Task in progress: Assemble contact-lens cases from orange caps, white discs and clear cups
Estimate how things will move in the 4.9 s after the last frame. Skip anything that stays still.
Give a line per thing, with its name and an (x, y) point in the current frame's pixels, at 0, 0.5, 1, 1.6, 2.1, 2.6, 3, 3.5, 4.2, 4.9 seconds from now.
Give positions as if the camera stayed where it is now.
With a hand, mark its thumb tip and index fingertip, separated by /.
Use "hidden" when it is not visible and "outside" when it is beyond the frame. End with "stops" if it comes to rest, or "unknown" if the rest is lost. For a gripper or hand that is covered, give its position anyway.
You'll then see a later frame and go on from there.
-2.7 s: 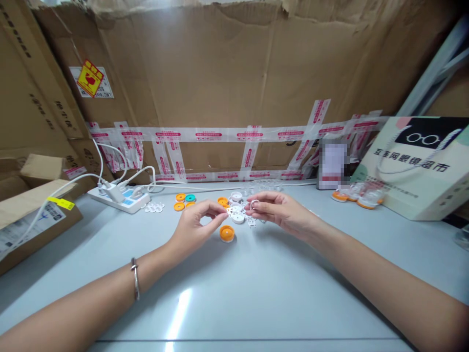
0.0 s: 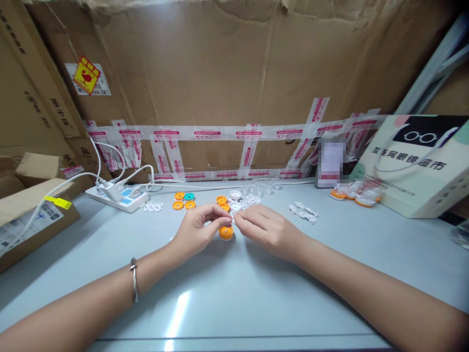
white lens holder stem: (232, 220) (232, 219) (232, 222) (233, 220) (231, 217) (233, 222) (234, 222) (232, 211) stops
left hand: (230, 220)/(230, 222) (231, 220)/(231, 222) (230, 219)/(229, 221) (228, 220)/(230, 221) (228, 218)/(228, 220) (230, 219)/(228, 221) (233, 218)/(231, 220) (227, 213)/(225, 214) stops
right hand: (243, 226)/(232, 228) (241, 225)/(234, 229) (241, 225)/(236, 228) (241, 230)/(228, 220) (242, 224)/(230, 223) (243, 226)/(231, 224) (242, 224)/(232, 225) (247, 203)/(243, 199) (253, 220)/(253, 222) (249, 214)/(248, 215)

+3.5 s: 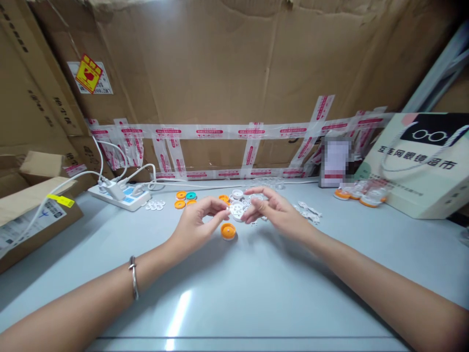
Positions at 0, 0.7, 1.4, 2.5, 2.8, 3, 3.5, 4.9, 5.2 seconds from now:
white perforated disc: (253, 221) (253, 220) (250, 213) (240, 214) (240, 216) (237, 218) (236, 215) (240, 213) (238, 210)
left hand: (229, 212)/(228, 213) (228, 209)/(224, 209) (229, 211)/(226, 211) (238, 220)/(231, 219) (241, 219)/(230, 219) (241, 218)/(231, 219) (237, 214)/(229, 215) (233, 214)/(230, 216) (232, 217)/(231, 215)
right hand: (249, 202)/(245, 199) (255, 220)/(256, 221) (251, 214)/(250, 214) (240, 209)/(243, 207) (237, 209)/(238, 208) (236, 211)/(235, 211) (240, 214)/(233, 217) (243, 220)/(233, 217) (238, 214)/(235, 206)

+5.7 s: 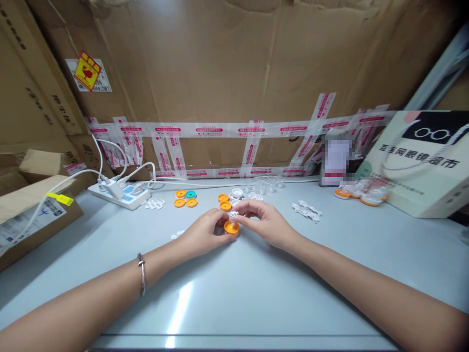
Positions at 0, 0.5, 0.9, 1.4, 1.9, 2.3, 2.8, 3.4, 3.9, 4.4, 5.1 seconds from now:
orange cap: (232, 228) (231, 228) (231, 228) (234, 231) (235, 233) (232, 232) (232, 232) (232, 232) (236, 216) (238, 221) (237, 221)
white lens holder stem: (233, 218) (232, 222) (231, 222) (234, 226) (235, 227) (233, 226) (232, 226) (232, 226) (238, 209) stops
white perforated disc: (233, 215) (232, 220) (231, 221) (234, 225) (235, 226) (233, 226) (232, 226) (232, 226) (238, 208) stops
clear plastic cup: (258, 190) (258, 190) (258, 190) (260, 186) (261, 179) (232, 219) (231, 224) (232, 225) (238, 207) stops
left hand: (234, 237)/(231, 228) (235, 236)/(234, 226) (237, 237)/(235, 228) (237, 237)/(235, 231) (237, 239)/(237, 233) (236, 239)/(232, 232) (235, 238)/(233, 231) (236, 239)/(233, 231) (243, 221)/(243, 211) (246, 222)/(248, 216) (247, 224)/(238, 218)
right hand: (233, 218)/(230, 213) (232, 223)/(232, 224) (232, 222)/(231, 221) (260, 187)/(258, 184) (260, 178)/(261, 179) (235, 222)/(231, 219) (235, 226)/(230, 221) (236, 227)/(231, 225) (243, 203)/(241, 198) (243, 208)/(241, 202) (240, 206)/(246, 206)

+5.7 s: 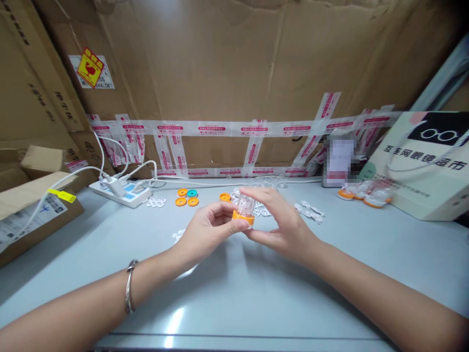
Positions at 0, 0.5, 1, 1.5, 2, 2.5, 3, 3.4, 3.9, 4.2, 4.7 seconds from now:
orange cap: (243, 219) (241, 219) (241, 221) (247, 231) (242, 224) (240, 220) (249, 236) (243, 225) (241, 221) (239, 221) (235, 224)
white lens holder stem: (245, 207) (242, 208) (244, 212) (249, 219) (244, 215) (244, 210) (250, 222) (246, 213) (243, 210) (241, 210) (239, 213)
white perforated disc: (245, 206) (242, 207) (244, 211) (249, 218) (244, 214) (244, 209) (250, 221) (246, 212) (243, 209) (241, 210) (239, 212)
clear plastic cup: (246, 204) (242, 205) (245, 210) (249, 217) (245, 212) (244, 208) (250, 220) (247, 211) (243, 209) (242, 209) (240, 211)
left hand: (250, 222)/(245, 214) (248, 219)/(251, 216) (252, 225)/(239, 216) (252, 234)/(241, 224) (250, 226)/(240, 220) (246, 220)/(239, 215) (245, 235)/(251, 226) (247, 228)/(240, 220) (247, 221)/(240, 217) (250, 224)/(235, 217) (249, 232)/(233, 217)
right hand: (245, 224)/(238, 195) (246, 225)/(235, 196) (245, 210)/(245, 203) (255, 216)/(252, 213) (246, 214)/(254, 211) (248, 210)/(252, 204) (257, 222)/(253, 214) (244, 217)/(253, 210) (247, 207)/(250, 205) (247, 204)/(250, 207) (236, 216)/(241, 206)

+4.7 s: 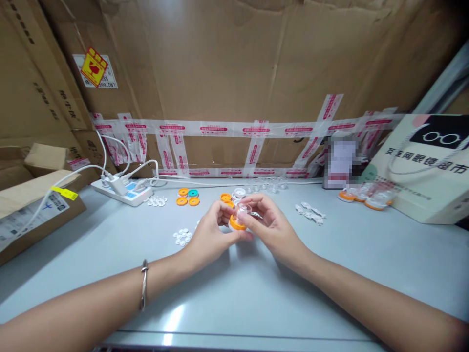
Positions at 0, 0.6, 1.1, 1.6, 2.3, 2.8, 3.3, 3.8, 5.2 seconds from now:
orange cap: (237, 224) (275, 179) hidden hidden (339, 197) stops
white lens holder stem: (241, 213) (283, 173) hidden hidden hidden hidden hidden hidden hidden
white perforated disc: (241, 212) (284, 172) hidden hidden hidden hidden hidden hidden hidden
clear plastic cup: (243, 211) (285, 173) hidden hidden (341, 190) stops
small white gear with shaft: hidden hidden hidden (161, 203) (239, 231) stops
flat orange disc cap: (194, 201) hidden hidden hidden hidden (195, 202) (230, 213) (241, 231) (237, 231)
tiny white gear: hidden hidden (199, 222) (199, 222) (199, 222) (199, 222) hidden hidden (189, 202)
left hand: (250, 232)/(234, 217) (218, 197)/(209, 187) (149, 199)/(151, 198) (159, 202)/(161, 203) (235, 230)/(241, 234) (193, 201)/(193, 202) (219, 212)/(223, 218) (227, 218)/(229, 222) (186, 206)/(187, 210)
right hand: (238, 216)/(243, 206) (278, 177)/(289, 167) (336, 185)/(342, 179) (333, 193)/(339, 185) (282, 183)/(282, 177) (267, 194)/(265, 192) (263, 198)/(261, 199) (255, 217)/(251, 218) (241, 238)/(237, 230)

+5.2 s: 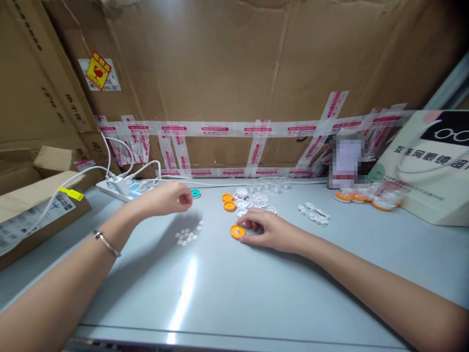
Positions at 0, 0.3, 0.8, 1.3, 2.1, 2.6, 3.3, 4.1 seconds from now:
tiny white gear: (190, 202) (200, 209) (217, 220) (235, 231) (238, 232) hidden hidden (237, 234)
left hand: (187, 206)/(188, 210) (237, 225)/(237, 228) (233, 226)/(235, 230) (232, 232)/(238, 230) (235, 235)/(239, 233) (233, 235)/(241, 235) (204, 218)/(206, 221) (201, 219)/(204, 224)

